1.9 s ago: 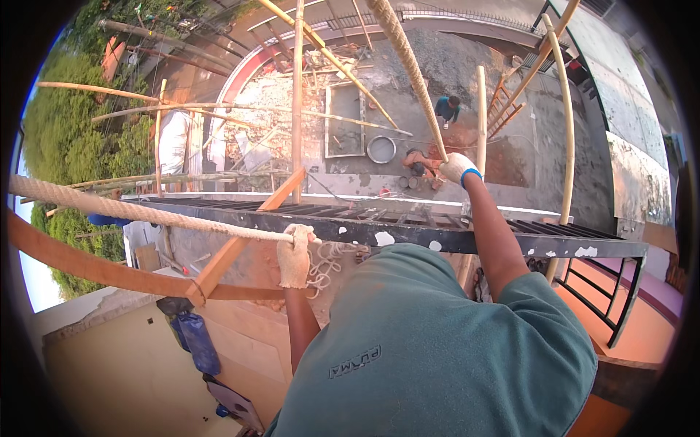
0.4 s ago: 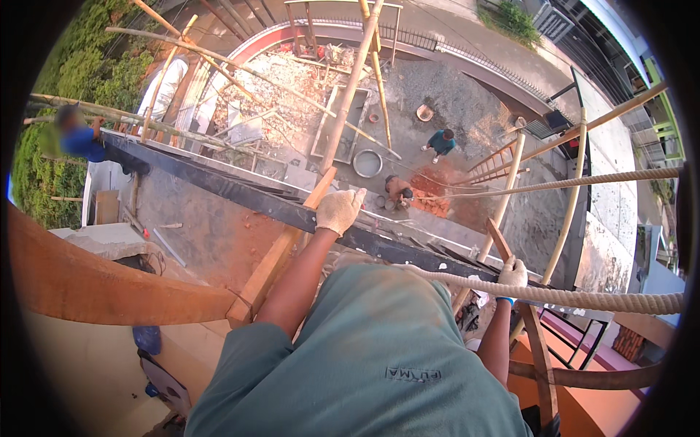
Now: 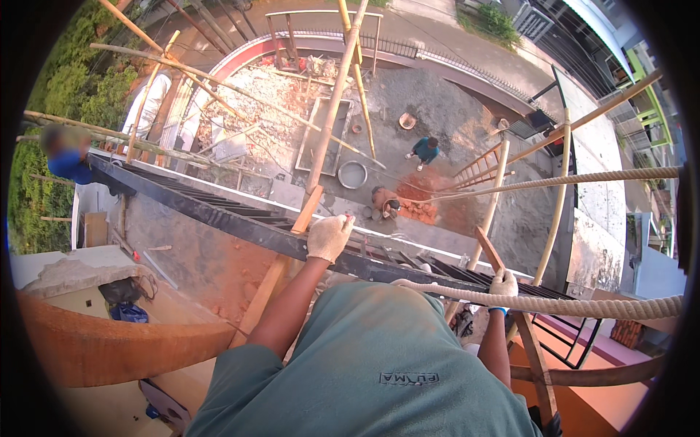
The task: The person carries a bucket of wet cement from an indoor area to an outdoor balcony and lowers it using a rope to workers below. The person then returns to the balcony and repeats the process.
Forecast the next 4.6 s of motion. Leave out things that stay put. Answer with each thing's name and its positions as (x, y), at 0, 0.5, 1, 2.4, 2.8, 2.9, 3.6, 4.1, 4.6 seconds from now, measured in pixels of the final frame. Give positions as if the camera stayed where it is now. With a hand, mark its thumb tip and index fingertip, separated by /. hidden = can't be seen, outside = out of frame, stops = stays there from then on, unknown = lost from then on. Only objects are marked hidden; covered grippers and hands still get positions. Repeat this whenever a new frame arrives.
thick beige rope with hook: (465, 295) (465, 295) (465, 295) (465, 295) (465, 295) (465, 295) (465, 295) (459, 283) (434, 283)
left hand: (352, 219)/(343, 227) (343, 222)/(343, 211) (342, 227)/(340, 230) (346, 222)/(337, 232) (348, 219)/(339, 228) (348, 219)/(339, 227) (347, 211)/(339, 208) (412, 271)/(408, 235) (411, 271)/(404, 289)
right hand: (501, 269)/(500, 279) (502, 271)/(502, 282) (501, 274)/(500, 286) (498, 275)/(497, 286) (504, 273)/(504, 271) (504, 272)/(503, 270) (501, 263)/(500, 267) (491, 261)/(492, 269) (485, 261)/(486, 267)

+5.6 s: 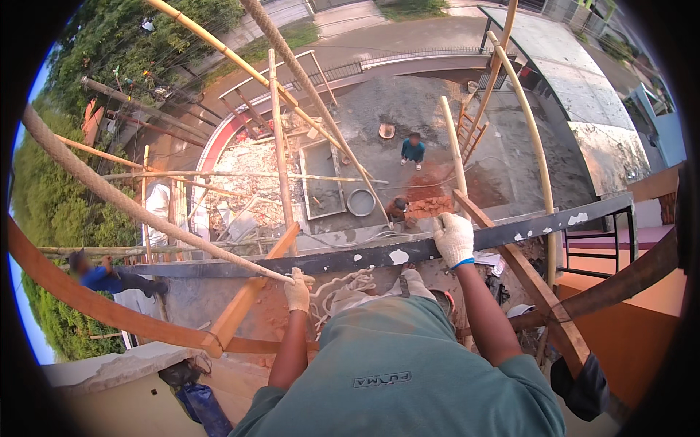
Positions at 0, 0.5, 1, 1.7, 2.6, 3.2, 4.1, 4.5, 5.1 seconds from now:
thick beige rope with hook: (273, 275) (236, 262) (233, 268) (236, 264) (233, 264) (232, 269) stops
left hand: (293, 268)/(311, 280) (249, 267)/(258, 272) (253, 270)/(255, 273) (258, 268)/(258, 271) (256, 270)/(257, 272) (252, 271)/(254, 273) stops
right hand: (436, 221)/(443, 223) (457, 218)/(462, 220) (453, 224)/(460, 228) (443, 223)/(440, 218) (506, 208)/(510, 208) (506, 212)/(508, 214) stops

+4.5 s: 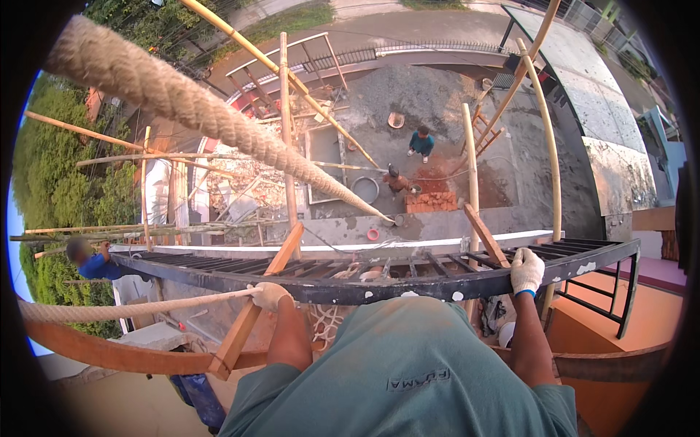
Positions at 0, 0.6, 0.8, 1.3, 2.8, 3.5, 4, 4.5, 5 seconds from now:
thick beige rope with hook: (235, 294) (236, 293) (235, 294) (233, 296) (235, 294) (234, 294) (237, 282) (326, 275) (317, 386)
left hand: (255, 286)/(256, 288) (255, 286)/(256, 288) (255, 287)/(257, 287) (254, 287)/(254, 287) (255, 286)/(254, 286) (254, 286)/(257, 288) (255, 283)/(258, 286) (327, 301)/(326, 298) (358, 338)/(357, 336)
right hand: (520, 251)/(521, 255) (520, 251)/(521, 257) (520, 250)/(521, 256) (518, 250)/(519, 254) (519, 251)/(521, 256) (519, 251)/(521, 255) (520, 248)/(522, 253) (479, 247)/(460, 243) unknown

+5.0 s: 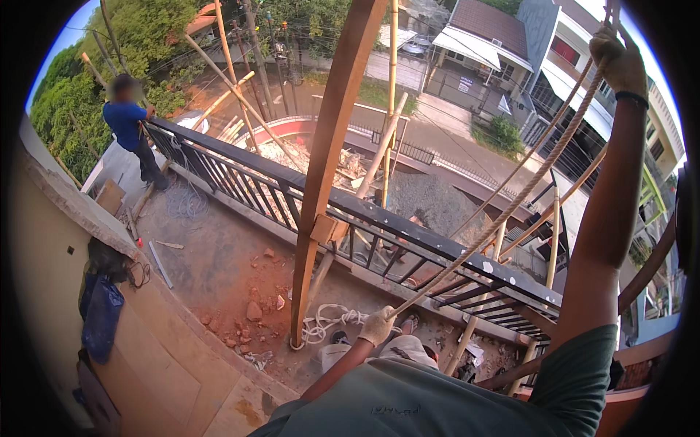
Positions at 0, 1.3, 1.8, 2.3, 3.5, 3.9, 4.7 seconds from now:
thick beige rope with hook: (437, 279) (478, 276) (445, 353) (413, 299) (481, 249) (436, 253) (400, 230)
left hand: (394, 319)/(392, 318) (570, 196)/(555, 214) (385, 398)/(389, 388) (336, 339)/(333, 335) (466, 261)/(458, 262) (367, 318)/(358, 319) (534, 52)/(529, 51)
right hand: (613, 28)/(604, 29) (421, 321)/(420, 322) unknown

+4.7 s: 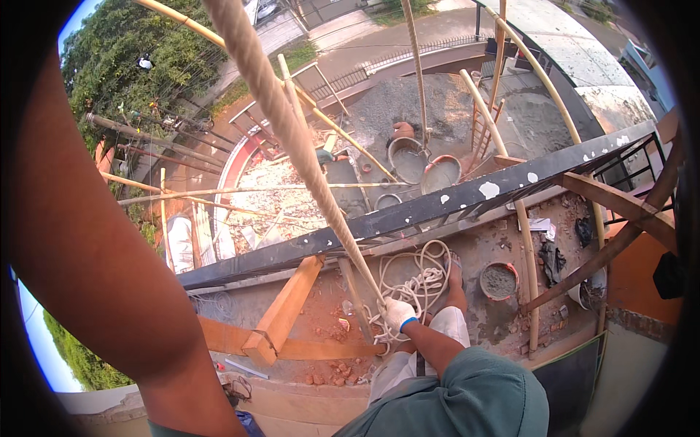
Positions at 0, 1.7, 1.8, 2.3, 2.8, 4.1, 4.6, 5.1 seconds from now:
thick beige rope with hook: (355, 257) (400, 233) (393, 227) (384, 225) (452, 274) (467, 256) (395, 323) (411, 269)
grey cement bucket: (408, 161) hidden (526, 406) (476, 413) (487, 357) (493, 328) stops
orange-rimmed cement bucket: (441, 177) hidden (574, 290) (517, 395) (508, 373) (497, 356) stops

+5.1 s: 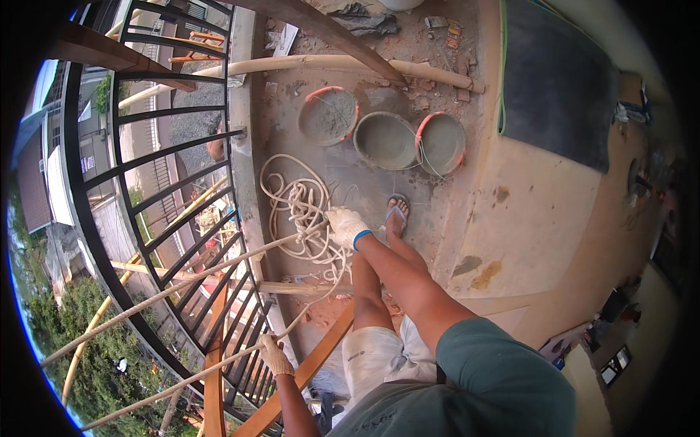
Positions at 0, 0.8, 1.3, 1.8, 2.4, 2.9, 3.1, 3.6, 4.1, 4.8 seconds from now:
thick beige rope with hook: (268, 247) (307, 199) (307, 199) hidden hidden hidden hidden hidden hidden hidden
grey cement bucket: (386, 141) (386, 141) (392, 151) (350, 184) (477, 169) (596, 248) (612, 281) (620, 277) (628, 254) (647, 237)
orange-rimmed cement bucket: (441, 143) (441, 143) (450, 150) (497, 289) (470, 352) (496, 362) (528, 356) (572, 344) (603, 327) (635, 285)
left hand: (264, 334)/(272, 335) (404, 181)/(393, 176) (390, 163)/(383, 180) (326, 171)/(329, 178) (526, 164)/(516, 160) (613, 244)/(609, 248) (627, 272)/(622, 279) (633, 269)/(630, 274) (637, 254)/(633, 254) (654, 234)/(654, 233)
right hand: (331, 228)/(333, 217) (451, 196)/(458, 184) (449, 181)/(455, 184) (478, 305)/(476, 310) (474, 354)/(463, 353) (507, 354)/(497, 354) (540, 352)/(532, 353) (582, 334)/(576, 336) (603, 328)/(599, 331) (635, 288)/(631, 290)

